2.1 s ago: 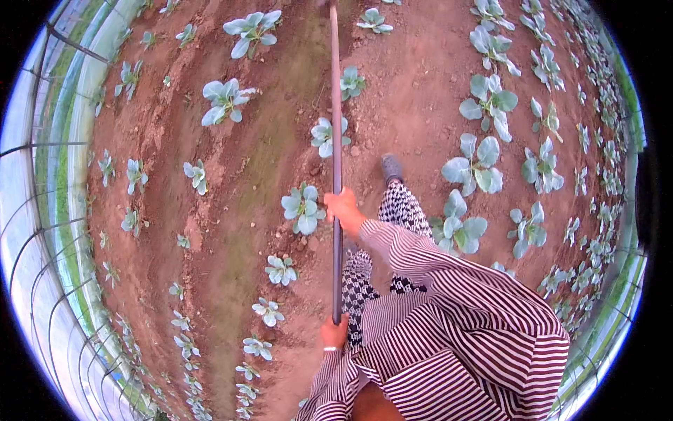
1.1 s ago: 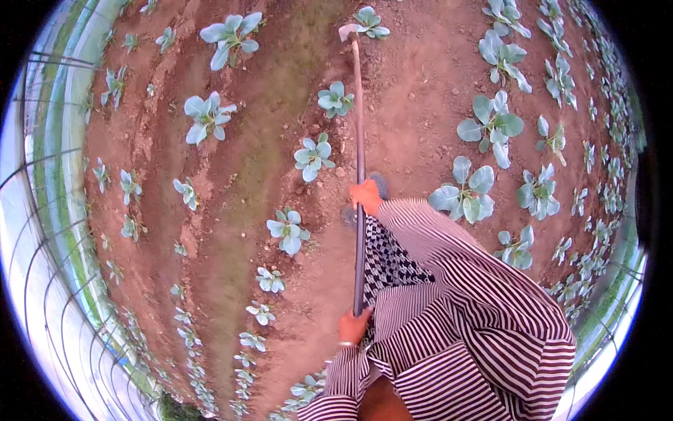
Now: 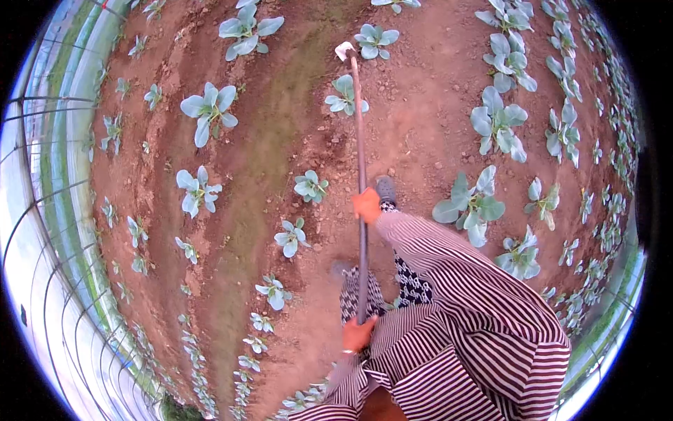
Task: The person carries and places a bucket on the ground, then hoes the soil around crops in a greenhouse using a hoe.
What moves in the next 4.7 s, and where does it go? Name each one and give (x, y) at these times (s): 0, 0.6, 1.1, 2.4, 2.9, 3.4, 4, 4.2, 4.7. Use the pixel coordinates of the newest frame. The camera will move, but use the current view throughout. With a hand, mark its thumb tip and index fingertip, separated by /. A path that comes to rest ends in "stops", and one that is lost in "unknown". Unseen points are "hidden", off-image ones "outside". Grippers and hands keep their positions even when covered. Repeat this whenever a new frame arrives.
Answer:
long-handled hoe: (362, 179) (364, 169) (347, 149) (411, 82) outside outside (433, 4) outside outside
left hand: (373, 317)/(366, 326) (377, 305)/(368, 311) (360, 314)/(351, 317) (460, 203)/(446, 218) (464, 100)/(458, 117) (513, 68)/(506, 83) (509, 81)/(500, 96) (495, 80)/(486, 96) outside
right hand: (354, 198)/(358, 202) (354, 184)/(357, 191) (335, 186)/(341, 186) (400, 115)/(404, 119) outside/(402, 1) (430, 14)/(436, 16) (432, 22)/(436, 26) (420, 2)/(424, 4) outside

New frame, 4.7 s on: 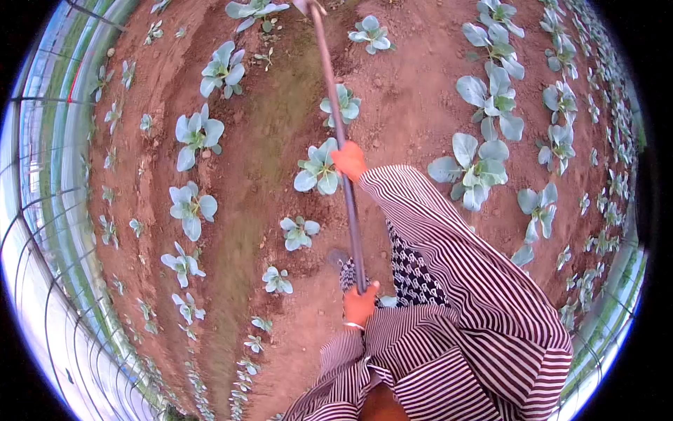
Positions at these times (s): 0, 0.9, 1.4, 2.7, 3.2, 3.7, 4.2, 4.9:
long-handled hoe: (343, 145) (364, 165) (344, 84) (403, 57) outside outside outside outside
left hand: (375, 284)/(369, 296) (378, 302)/(369, 306) (372, 256)/(362, 266) (436, 189)/(420, 201) (451, 30)/(444, 41) (480, 28)/(471, 37) (472, 28)/(465, 36) outside
right hand: (333, 153)/(340, 156) (355, 182)/(358, 190) (335, 113)/(339, 115) (394, 80)/(398, 84) outside outside outside outside

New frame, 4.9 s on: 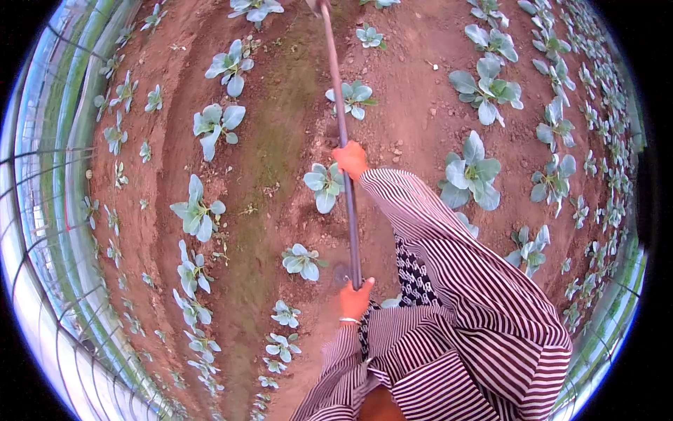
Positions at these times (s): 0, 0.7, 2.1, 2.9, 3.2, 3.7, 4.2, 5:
long-handled hoe: (344, 142) (363, 132) (397, 52) (388, 20) outside outside outside outside
left hand: (371, 279)/(360, 288) (394, 277)/(385, 290) (465, 179)/(454, 202) (455, 136)/(445, 152) (447, 27)/(442, 39) (481, 19)/(476, 29) (478, 22)/(470, 35) outside
right hand: (337, 154)/(341, 158) (357, 147)/(361, 158) (395, 76)/(402, 79) (385, 40)/(389, 40) outside outside (416, 1)/(421, 7) outside

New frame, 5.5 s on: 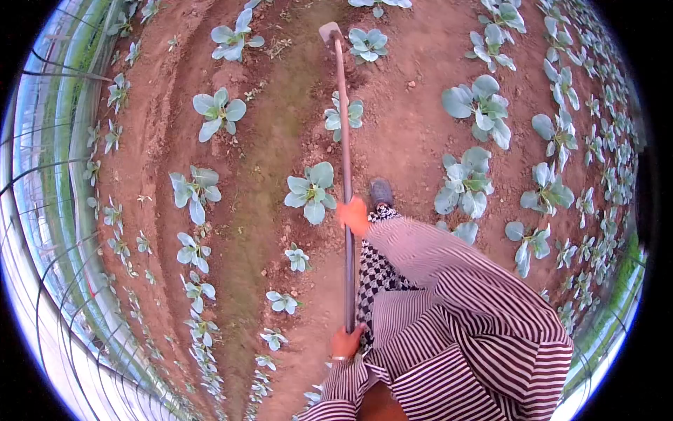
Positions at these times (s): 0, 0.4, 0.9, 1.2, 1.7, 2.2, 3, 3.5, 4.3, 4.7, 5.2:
long-handled hoe: (347, 177) (355, 203) (353, 51) (392, 59) (386, 54) (374, 42) outside outside outside outside outside
left hand: (363, 326)/(354, 331) (354, 348)/(348, 348) (400, 201)/(393, 217) (442, 182)/(437, 201) (440, 177)/(431, 197) (426, 193)/(412, 209) (493, 49)/(488, 67) (483, 32)/(482, 47) (480, 25)/(475, 38) (488, 10)/(484, 18) outside
right hand: (341, 206)/(345, 212) (345, 233)/(349, 236) (349, 66)/(353, 70) (386, 77)/(392, 86) (381, 72)/(388, 77) (368, 66)/(374, 68) (422, 17)/(426, 20) outside outside outside outside

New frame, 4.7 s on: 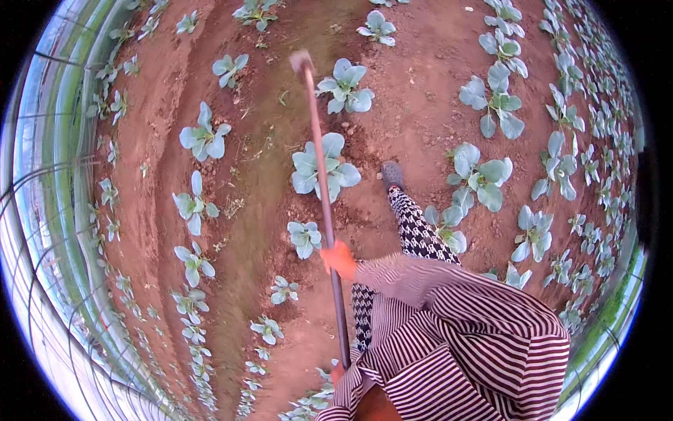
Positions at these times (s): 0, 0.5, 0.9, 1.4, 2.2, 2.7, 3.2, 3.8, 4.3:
long-handled hoe: (327, 208) (382, 142) (379, 140) (371, 173) (412, 50) (405, 27) (402, 53) outside outside
left hand: (354, 355)/(346, 360) (404, 282)/(393, 294) (396, 294)/(384, 304) (375, 327)/(367, 326) (469, 145)/(458, 167) (464, 121)/(455, 138) (455, 186)/(441, 197) (477, 36)/(476, 49) (486, 32)/(479, 42)
right hand: (322, 253)/(326, 252) (376, 163)/(378, 171) (370, 162)/(375, 167) (359, 204)/(362, 207) (405, 74)/(411, 80) (400, 41)/(404, 48) (398, 76)/(405, 79) outside outside

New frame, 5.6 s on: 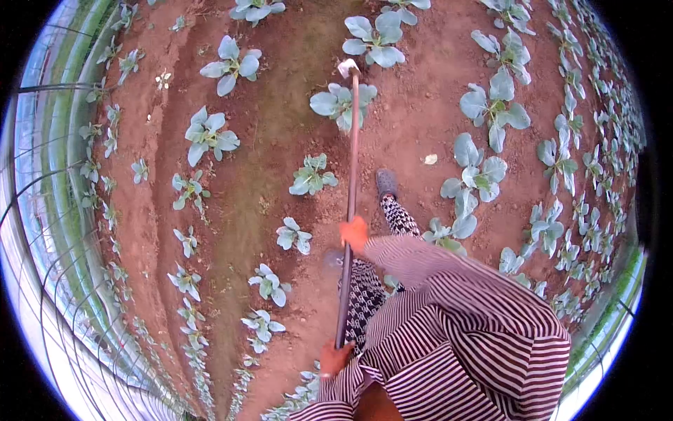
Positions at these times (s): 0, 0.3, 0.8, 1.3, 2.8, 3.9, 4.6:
long-handled hoe: (351, 200) (346, 170) (345, 194) (383, 49) outside outside outside
left hand: (355, 341)/(349, 345) (362, 323)/(353, 328) (348, 347)/(341, 348) (433, 183)/(427, 198) (455, 85)/(446, 102) (503, 70)/(492, 81) outside
right hand: (344, 223)/(349, 227) (338, 199)/(343, 203) (333, 227)/(338, 230) (376, 65)/(380, 71) outside (438, 13)/(445, 17) outside

